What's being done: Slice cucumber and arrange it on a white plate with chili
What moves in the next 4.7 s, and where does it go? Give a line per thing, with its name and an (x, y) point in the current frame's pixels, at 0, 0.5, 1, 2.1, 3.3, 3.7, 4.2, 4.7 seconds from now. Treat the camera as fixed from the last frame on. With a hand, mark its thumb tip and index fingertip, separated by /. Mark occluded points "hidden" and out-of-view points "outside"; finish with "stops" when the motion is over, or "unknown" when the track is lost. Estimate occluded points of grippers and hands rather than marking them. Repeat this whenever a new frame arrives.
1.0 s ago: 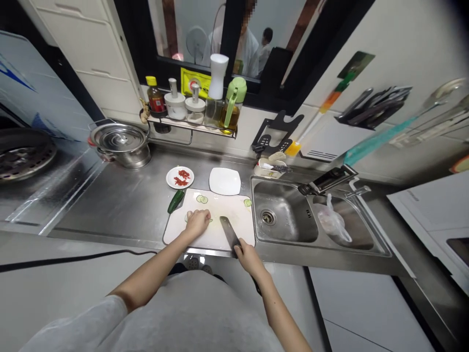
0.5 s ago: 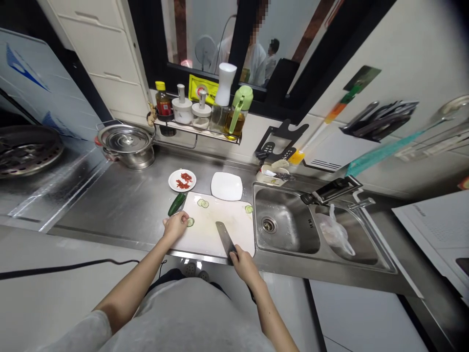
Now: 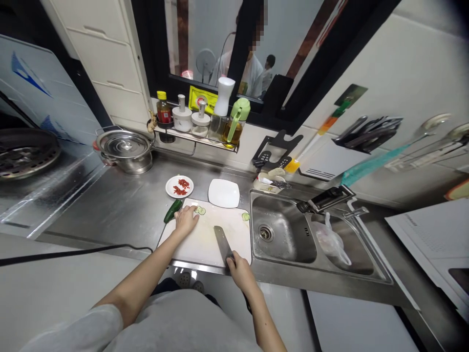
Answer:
kitchen knife: (223, 243) (224, 243) (223, 245) (210, 248) (206, 245) (206, 244) (226, 242) (225, 246)
cucumber slice: (202, 211) (203, 210) (207, 222) (200, 230) stops
left hand: (196, 215)/(196, 210) (199, 210)/(201, 208) (204, 221)/(206, 216) (195, 229)/(198, 227) (194, 227)/(199, 226) (194, 226)/(199, 225) (196, 227)/(199, 227) (198, 229)/(201, 228)
right hand: (230, 258)/(228, 258) (230, 258)/(229, 258) (230, 259)/(229, 257) (217, 264)/(218, 263) (213, 263)/(211, 257) (212, 263)/(210, 255) (229, 257)/(228, 257) (230, 260)/(228, 260)

